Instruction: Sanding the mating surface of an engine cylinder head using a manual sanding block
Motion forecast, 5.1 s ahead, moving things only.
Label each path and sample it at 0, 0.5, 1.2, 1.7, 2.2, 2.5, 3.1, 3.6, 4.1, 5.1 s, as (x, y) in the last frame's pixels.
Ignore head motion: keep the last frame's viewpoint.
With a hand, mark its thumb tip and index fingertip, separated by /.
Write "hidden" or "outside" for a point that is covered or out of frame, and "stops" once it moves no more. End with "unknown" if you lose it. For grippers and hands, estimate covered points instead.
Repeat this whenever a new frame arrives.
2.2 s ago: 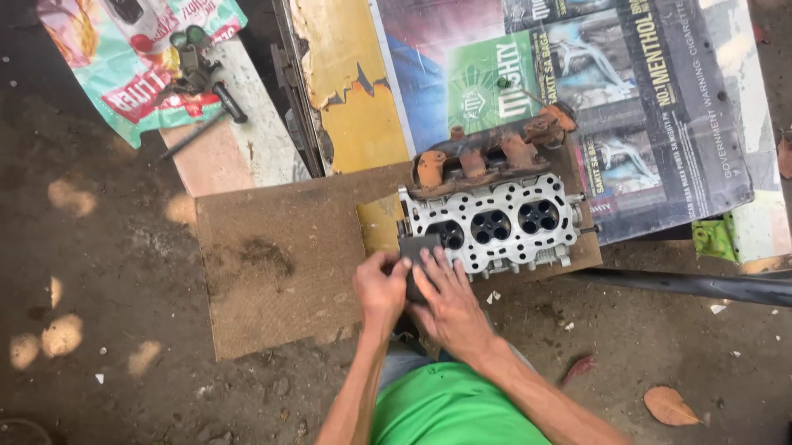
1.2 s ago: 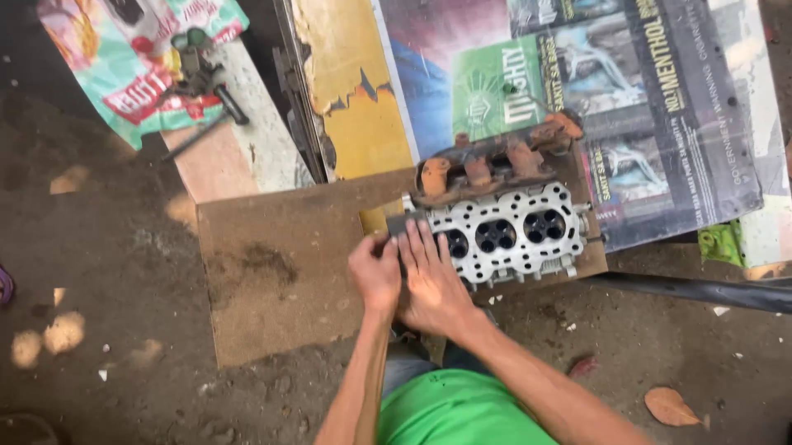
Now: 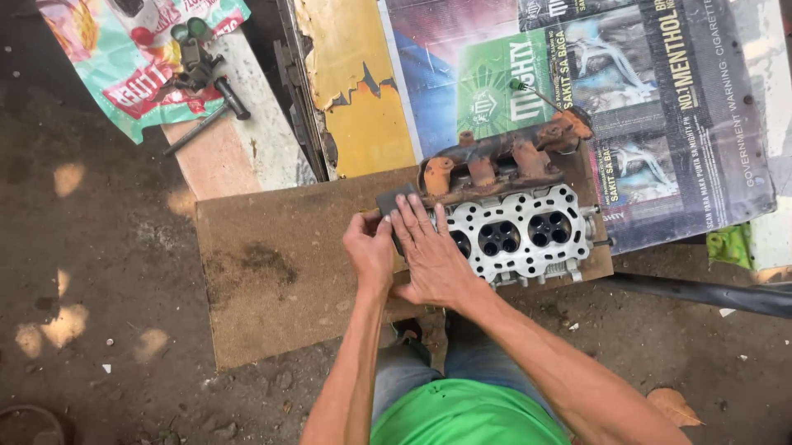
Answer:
dark grey sanding block: (403, 216) (421, 262) (420, 237) (427, 288) (426, 292) (432, 289) (428, 265) (431, 240) (440, 265) (483, 252)
left hand: (390, 225)/(387, 223) (401, 266)/(400, 260) (402, 250)/(402, 240) (411, 307)/(411, 286) (414, 306)/(412, 298) (419, 309)/(415, 307) (413, 290)/(415, 281) (417, 272)/(417, 268) (424, 291)/(424, 290) (461, 277)/(466, 273)
right hand: (401, 296)/(396, 217) (391, 320)/(410, 256) (400, 310)/(411, 237) (410, 327)/(417, 271) (423, 327)/(417, 270) (423, 328)/(420, 273) (415, 304)/(422, 250) (425, 283)/(421, 237) (435, 309)/(427, 254) (464, 282)/(464, 237)

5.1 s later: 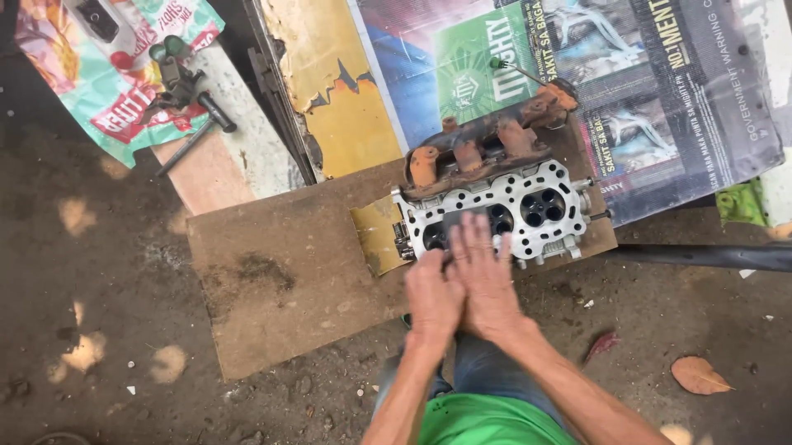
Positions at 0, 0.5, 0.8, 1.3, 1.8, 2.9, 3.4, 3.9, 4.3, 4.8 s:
dark grey sanding block: (468, 240) (468, 225) (510, 238) (527, 263) (505, 302) (514, 251) (465, 265) (476, 263) (468, 256) (519, 253)
left hand: (447, 268)/(452, 263) (458, 256)/(459, 251) (499, 259)/(493, 254) (509, 285)/(504, 261) (494, 328)/(498, 275) (521, 283)/(508, 258) (475, 280)/(467, 267) (485, 281)/(478, 265) (456, 267)/(452, 256) (500, 258)/(492, 246)
right hand: (452, 272)/(446, 227) (459, 261)/(454, 213) (515, 275)/(532, 259) (541, 287)/(541, 291) (514, 302)/(512, 275) (535, 270)/(517, 263) (486, 278)/(473, 270) (503, 277)/(484, 272) (487, 272)/(472, 262) (536, 273)/(517, 267)

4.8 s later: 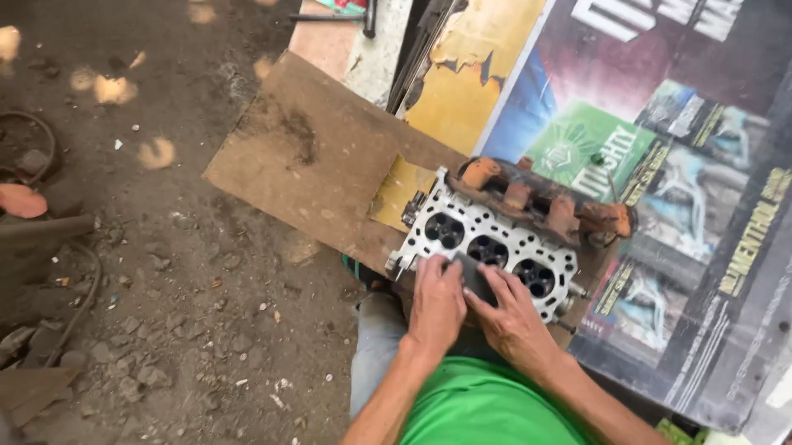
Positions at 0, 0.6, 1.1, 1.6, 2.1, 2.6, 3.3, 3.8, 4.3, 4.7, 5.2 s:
dark grey sanding block: (471, 279) (435, 249) (448, 243) (470, 260) (468, 264) (445, 237) (480, 283) (478, 270) (449, 240) (454, 251) (480, 239)
left hand: (455, 274)/(457, 261) (422, 250)/(423, 237) (433, 252)/(436, 243) (450, 268)/(451, 253) (448, 264)/(450, 249) (430, 237)/(433, 225) (458, 282)/(460, 266) (459, 273)/(457, 258) (434, 245)/(435, 231) (440, 250)/(441, 239) (463, 240)/(469, 228)
right hand: (470, 301)/(461, 284) (434, 277)/(428, 261) (458, 276)/(442, 262) (472, 294)/(457, 280) (468, 287)/(453, 277) (449, 261)/(436, 250) (485, 306)/(459, 287) (472, 295)/(463, 283) (452, 267)/(442, 252) (455, 272)/(448, 260) (473, 268)/(469, 253)

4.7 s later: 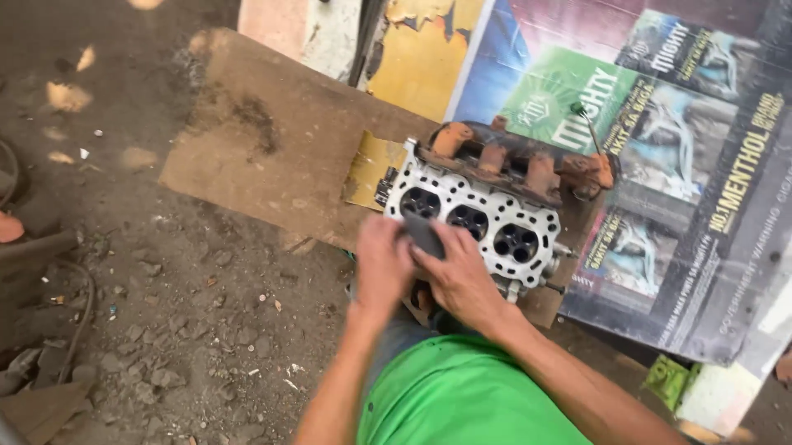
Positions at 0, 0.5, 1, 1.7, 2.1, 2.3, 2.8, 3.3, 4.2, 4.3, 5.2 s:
dark grey sanding block: (422, 237) (447, 222) (448, 245) (458, 257) (419, 256) (445, 284) (453, 277) (456, 279) (399, 246) (380, 226) (389, 218)
left hand: (410, 237)/(409, 225) (431, 224)/(436, 211) (431, 238)/(439, 224) (442, 257)/(440, 241) (405, 263)/(402, 251) (427, 286)/(411, 265) (443, 292)/(433, 273) (438, 285)/(437, 273) (390, 256)/(390, 249) (378, 247)/(377, 239) (393, 218)/(381, 205)
right hand: (424, 261)/(416, 248) (441, 254)/(436, 238) (445, 271)/(436, 251) (458, 280)/(443, 266) (419, 290)/(410, 274) (452, 310)/(440, 290) (457, 313)/(452, 291) (454, 313)/(449, 297) (412, 267)/(403, 258) (396, 254)/(387, 243) (399, 245)/(392, 232)

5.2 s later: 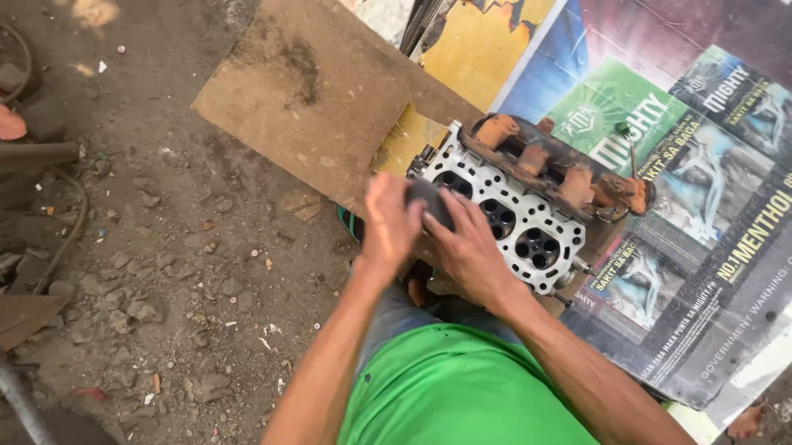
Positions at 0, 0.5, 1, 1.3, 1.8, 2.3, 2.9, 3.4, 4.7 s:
dark grey sanding block: (427, 205) (464, 234) (503, 259) (472, 230) (495, 225) (497, 215) (502, 195) (537, 248) (587, 257)
left hand: (430, 207)/(420, 191) (460, 235)/(451, 212) (495, 261)/(495, 249) (467, 239)/(468, 234) (481, 221)/(487, 219) (484, 212)/(489, 213) (485, 202)/(489, 199) (520, 245)/(528, 242) (576, 255)/(580, 257)
right hand: (434, 234)/(429, 220) (468, 262)/(461, 246) (509, 289)/(496, 270) (481, 265)/(471, 247) (490, 250)/(484, 235) (487, 245)/(485, 223) (487, 231)/(486, 212) (520, 279)/(524, 252) (563, 285)/(567, 267)

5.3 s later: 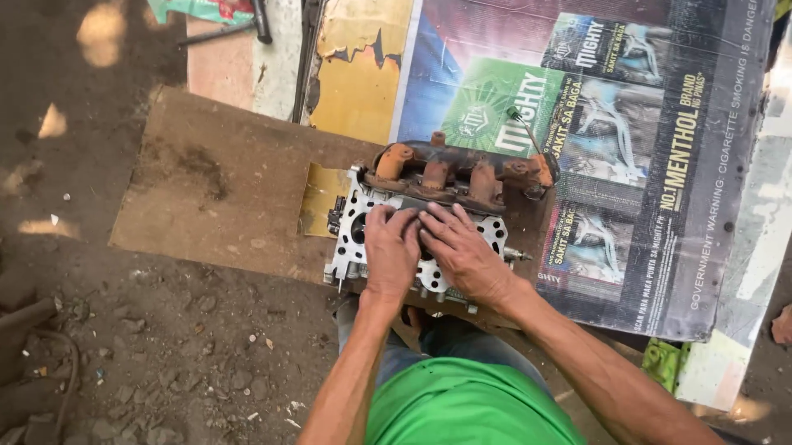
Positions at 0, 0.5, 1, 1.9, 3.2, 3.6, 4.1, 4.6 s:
dark grey sanding block: (417, 215) (368, 209) (364, 212) (385, 218) (485, 240) (505, 280) (486, 309) (448, 322)
left hand: (420, 226)/(422, 219) (374, 219)/(379, 217) (369, 227)/(373, 218) (376, 225)/(382, 220) (483, 251)/(487, 251) (488, 274)/(493, 265) (475, 335)/(445, 282) (421, 334)/(426, 305)
right hand: (440, 249)/(418, 232) (396, 245)/(377, 228) (394, 243)/(368, 227) (398, 243)/(379, 227) (501, 280)/(485, 261) (500, 314)/(507, 279) (502, 349)/(503, 316) (457, 359)/(443, 326)

